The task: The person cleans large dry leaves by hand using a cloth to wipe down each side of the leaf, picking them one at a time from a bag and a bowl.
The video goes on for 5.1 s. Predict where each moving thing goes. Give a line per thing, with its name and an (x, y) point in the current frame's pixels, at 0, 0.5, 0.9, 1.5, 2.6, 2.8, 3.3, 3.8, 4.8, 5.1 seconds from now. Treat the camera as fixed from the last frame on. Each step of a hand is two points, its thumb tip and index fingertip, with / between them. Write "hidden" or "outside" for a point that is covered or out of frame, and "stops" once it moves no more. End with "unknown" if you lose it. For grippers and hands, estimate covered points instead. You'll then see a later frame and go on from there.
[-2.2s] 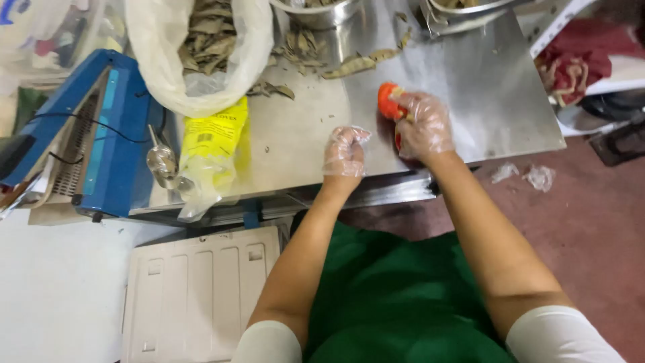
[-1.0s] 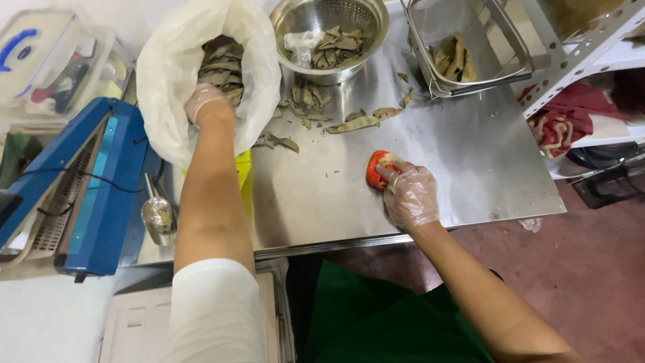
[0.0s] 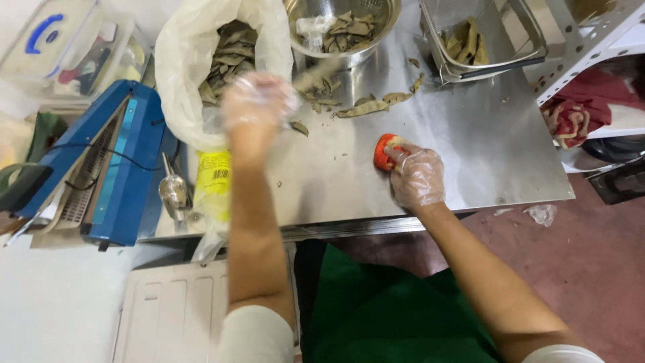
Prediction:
orange and yellow cloth: (389, 152) (413, 142) (400, 145) (399, 146) (399, 146) (406, 134) (413, 140) (404, 139) (427, 130) (425, 132)
long narrow dry leaf: (315, 75) (374, 136) (373, 158) (377, 155) (379, 160) (383, 156) (385, 155) (384, 155) (387, 151) (392, 154)
left hand: (277, 106)/(282, 92) (352, 151)/(351, 146) (356, 166)/(361, 165) (363, 158)/(369, 154) (365, 164)/(366, 162) (367, 166)/(369, 162) (369, 170)/(371, 162) (369, 171)/(372, 163) (376, 163)/(372, 159) (384, 160)/(379, 157)
right hand: (397, 168)/(385, 151) (407, 155)/(403, 141) (413, 151)/(411, 135) (409, 162)/(396, 143) (408, 162)/(402, 151) (415, 145)/(403, 137) (424, 145)/(433, 141) (415, 145)/(421, 141) (420, 148)/(416, 134) (421, 143)/(417, 132)

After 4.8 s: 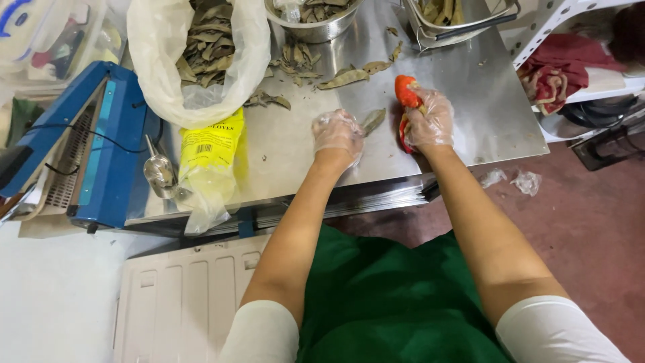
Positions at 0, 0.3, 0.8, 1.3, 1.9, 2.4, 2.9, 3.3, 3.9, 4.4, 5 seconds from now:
orange and yellow cloth: (408, 98) (407, 99) (410, 97) (401, 101) (382, 115) (380, 110) (383, 112) (393, 114) (401, 110) (404, 110) (397, 104)
long narrow dry leaf: (371, 122) (374, 123) (377, 108) (368, 128) (361, 135) (364, 132) (364, 132) (367, 128) hidden hidden (368, 118)
left hand: (360, 135)/(356, 131) (367, 129)/(362, 128) (383, 120)/(385, 120) (362, 130)/(375, 126) (351, 150)/(352, 146) (348, 149)/(351, 146) (350, 147)/(356, 144) (367, 139)/(354, 136) (370, 126)/(371, 131) (374, 122)/(375, 127) (356, 129)/(357, 121)
right hand: (402, 116)/(398, 103) (402, 112)/(399, 101) (402, 113)/(401, 100) (403, 113)/(400, 100) (390, 121)/(379, 118) (393, 116)/(396, 106) (395, 121)/(400, 110) (395, 123)/(396, 114) (399, 123)/(390, 113) (400, 122)/(386, 114) (398, 116)/(381, 106)

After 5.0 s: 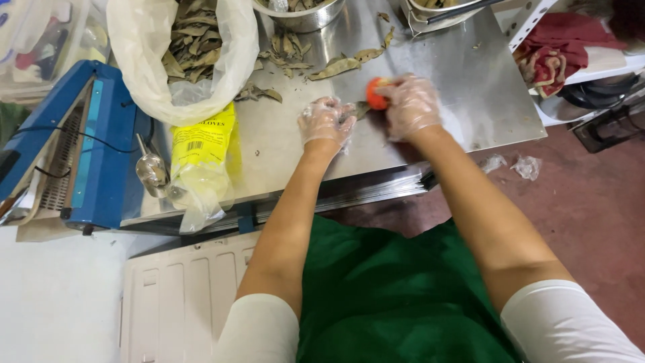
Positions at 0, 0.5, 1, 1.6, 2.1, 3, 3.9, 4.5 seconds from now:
orange and yellow cloth: (380, 94) (373, 91) (405, 75) (427, 58) (431, 89) stops
long narrow dry leaf: (361, 109) (361, 109) (359, 105) (385, 43) (390, 77) (378, 84) (370, 90) (369, 104)
left hand: (349, 120)/(350, 113) (351, 120)/(351, 113) (344, 113)/(346, 101) (376, 56)/(379, 49) (372, 72)/(371, 78) (370, 78)/(371, 90) (343, 80)/(345, 90) (367, 95)/(356, 93)
right hand: (392, 106)/(374, 96) (396, 119)/(385, 100) (416, 105)/(401, 95) (406, 108)/(401, 83) (404, 59)/(407, 66) (392, 80)/(396, 74) (396, 75)/(399, 81) (364, 104)/(372, 107)

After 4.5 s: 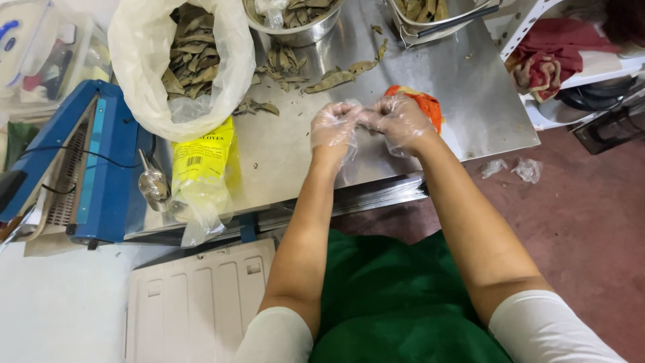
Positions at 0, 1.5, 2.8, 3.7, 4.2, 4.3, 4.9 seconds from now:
orange and yellow cloth: (420, 108) (420, 108) (346, 124) (404, 98) (411, 94) (410, 93) (400, 100)
long narrow dry leaf: (364, 117) (361, 91) hidden (348, 105) outside outside hidden
left hand: (362, 108)/(351, 107) (347, 104)/(340, 103) (333, 126)/(336, 131) (330, 115)/(334, 120) outside (423, 7)/outside (217, 88)/(217, 65)
right hand: (359, 118)/(367, 120) (411, 80)/(391, 93) (359, 124)/(362, 115) (420, 109)/(411, 101) (411, 114)/(406, 93) (404, 114)/(406, 90) (412, 122)/(409, 96)

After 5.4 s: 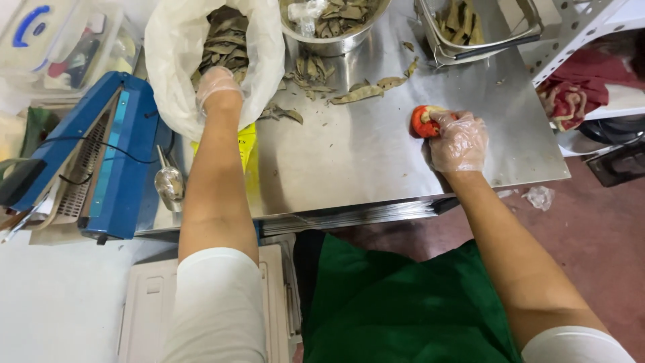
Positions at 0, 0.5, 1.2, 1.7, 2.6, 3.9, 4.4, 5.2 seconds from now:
orange and yellow cloth: (427, 122) (427, 121) (429, 121) (449, 130) (449, 130) (449, 130) (425, 120) (397, 146)
broad dry leaf: hidden hidden (364, 116) (386, 139) (383, 142) (384, 152) (388, 149) (377, 151)
left hand: (234, 89)/(229, 83) (236, 79)/(231, 84) (351, 121)/(345, 113) (387, 136)/(385, 132) (384, 150)/(375, 136) (367, 164)/(366, 161) (353, 177)/(367, 161) (364, 174)/(369, 163)
right hand: (431, 141)/(431, 116) (435, 134)/(428, 117) (413, 144)/(430, 108) (389, 141)/(390, 137) (394, 159)/(394, 134) (405, 151)/(404, 149) (420, 139)/(424, 107) (399, 163)/(398, 154)

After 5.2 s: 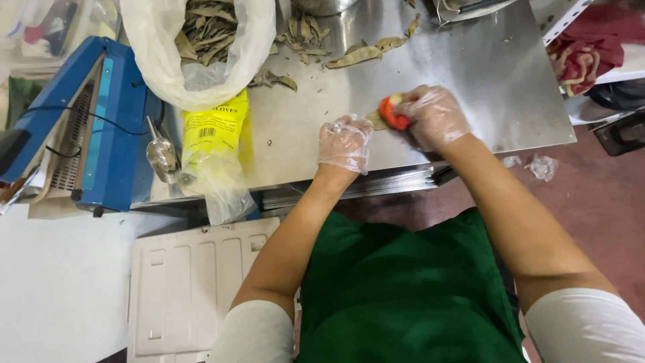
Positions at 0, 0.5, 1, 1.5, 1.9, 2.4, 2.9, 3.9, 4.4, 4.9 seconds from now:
orange and yellow cloth: (396, 111) (381, 118) (401, 104) (420, 103) (393, 109) (439, 92) (440, 95) (382, 114) (397, 102) (416, 100)
broad dry leaf: (376, 120) (380, 120) (384, 120) (386, 119) (379, 122) (380, 118) (381, 113) (381, 115) (382, 116) (387, 113)
left hand: (363, 145)/(368, 133) (360, 146)/(366, 132) (360, 150)/(370, 130) (356, 149)/(368, 128) (362, 146)/(366, 134) (423, 106)/(416, 106) (367, 99)/(350, 57) (358, 117)/(347, 117) (362, 123)/(353, 118) (366, 124)/(374, 117)
right hand: (398, 130)/(398, 121) (398, 114)/(395, 107) (420, 125)/(395, 104) (442, 134)/(420, 98) (405, 115)/(399, 108) (436, 91)/(433, 79) (439, 96)/(437, 75) (394, 123)/(377, 119) (419, 117)/(390, 96) (432, 103)/(410, 93)

